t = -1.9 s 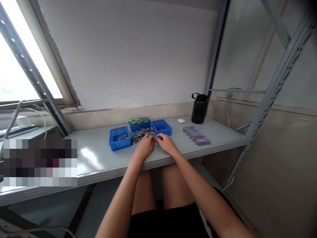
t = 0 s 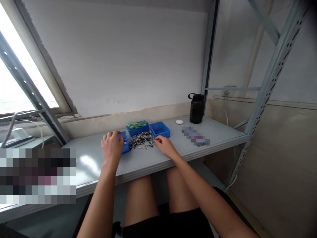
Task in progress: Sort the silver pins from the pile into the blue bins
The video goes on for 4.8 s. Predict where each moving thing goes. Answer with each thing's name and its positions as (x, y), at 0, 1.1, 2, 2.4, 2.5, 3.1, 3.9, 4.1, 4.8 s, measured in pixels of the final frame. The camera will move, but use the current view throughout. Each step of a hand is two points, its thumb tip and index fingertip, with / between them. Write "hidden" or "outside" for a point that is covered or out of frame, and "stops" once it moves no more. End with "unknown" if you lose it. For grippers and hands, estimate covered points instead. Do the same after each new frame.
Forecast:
silver pin: hidden (159, 141) (153, 141) (155, 140) stops
left hand: (122, 134)/(123, 134) (161, 149)/(160, 146) (155, 141)/(152, 138) (157, 141)/(156, 139) (156, 141)/(155, 139) (156, 142)/(155, 140) (154, 139)/(152, 136) (155, 140)/(154, 139) (156, 142)/(154, 142)

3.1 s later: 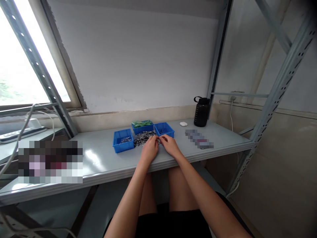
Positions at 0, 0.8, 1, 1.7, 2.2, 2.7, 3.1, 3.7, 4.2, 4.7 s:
left hand: (160, 141)/(159, 139) (158, 138)/(156, 135) (159, 139)/(158, 139) (160, 141)/(158, 141) (159, 140)/(158, 140) (159, 139)/(157, 139) (159, 140)/(159, 140) (157, 137)/(156, 133) (156, 138)/(158, 137) (157, 137)/(156, 135)

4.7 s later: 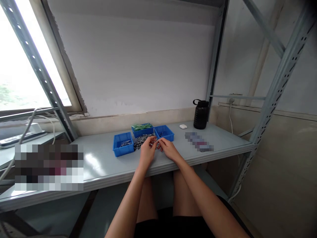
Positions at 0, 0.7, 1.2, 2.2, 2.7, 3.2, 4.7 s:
silver pin: (157, 141) (135, 132) (127, 140) hidden hidden hidden hidden
left hand: (157, 140)/(156, 138) (135, 133)/(136, 133) (125, 141)/(126, 142) (144, 142)/(146, 144) (148, 153)/(151, 152) (152, 152)/(150, 153) (145, 149)/(152, 146)
right hand: (156, 142)/(156, 143) (155, 151)/(151, 149) (156, 152)/(152, 151) (155, 153)/(153, 155) (156, 152)/(155, 152) unknown

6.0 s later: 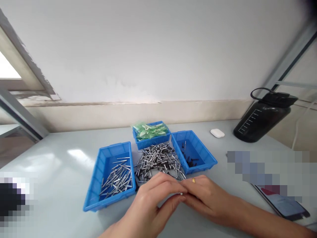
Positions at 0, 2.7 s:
left hand: (178, 195)/(189, 196) (185, 209)/(182, 217)

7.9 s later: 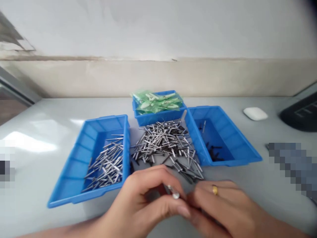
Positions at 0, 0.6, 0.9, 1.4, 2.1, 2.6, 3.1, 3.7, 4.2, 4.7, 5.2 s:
silver pin: (174, 193) (191, 200) (194, 189) (189, 197) (186, 188) (182, 188) (187, 190) (184, 184) (186, 175) (185, 179) (187, 185)
left hand: (198, 206)/(181, 215) (203, 210)/(186, 220) (188, 194)/(187, 206) (187, 206)/(190, 211) (188, 200)/(185, 205) (187, 199)/(184, 203) (189, 200)/(183, 205) (184, 188)/(183, 200) (189, 184)/(183, 194) (189, 182)/(184, 184) (188, 194)/(183, 199)
right hand: (188, 204)/(192, 220) (199, 199)/(185, 198) (202, 192)/(191, 190) (192, 207)/(194, 220) (199, 195)/(190, 193) (196, 210)/(195, 221) (198, 202)/(187, 184) (197, 191)/(191, 200) (189, 190)/(192, 202) (184, 192)/(188, 205) (179, 199)/(190, 209)

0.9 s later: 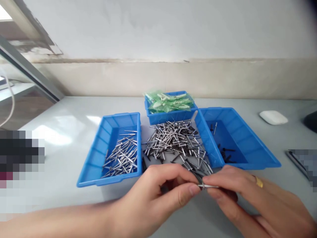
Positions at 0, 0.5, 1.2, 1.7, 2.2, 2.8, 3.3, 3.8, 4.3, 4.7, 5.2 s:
silver pin: (206, 186) (201, 193) (198, 185) (193, 184) (198, 186) (195, 180) (198, 172) (197, 176) (200, 180) (204, 174) (197, 177)
left hand: (199, 189)/(199, 201) (199, 201)/(202, 205) (200, 195)/(196, 200) (199, 194)/(195, 198) (201, 196)/(194, 200) (196, 184)/(194, 195) (201, 180)/(195, 189) (201, 178)/(196, 180) (202, 188)/(196, 193) (208, 183)/(197, 189) (203, 185)/(193, 185)
right hand: (214, 190)/(202, 187) (204, 202)/(205, 216) (211, 191)/(201, 190) (209, 204)/(206, 218) (210, 199)/(199, 180) (209, 187)/(202, 196) (201, 186)/(202, 199) (195, 188)/(198, 201) (191, 193)/(201, 205) (205, 174)/(208, 211) (206, 174)/(217, 212)

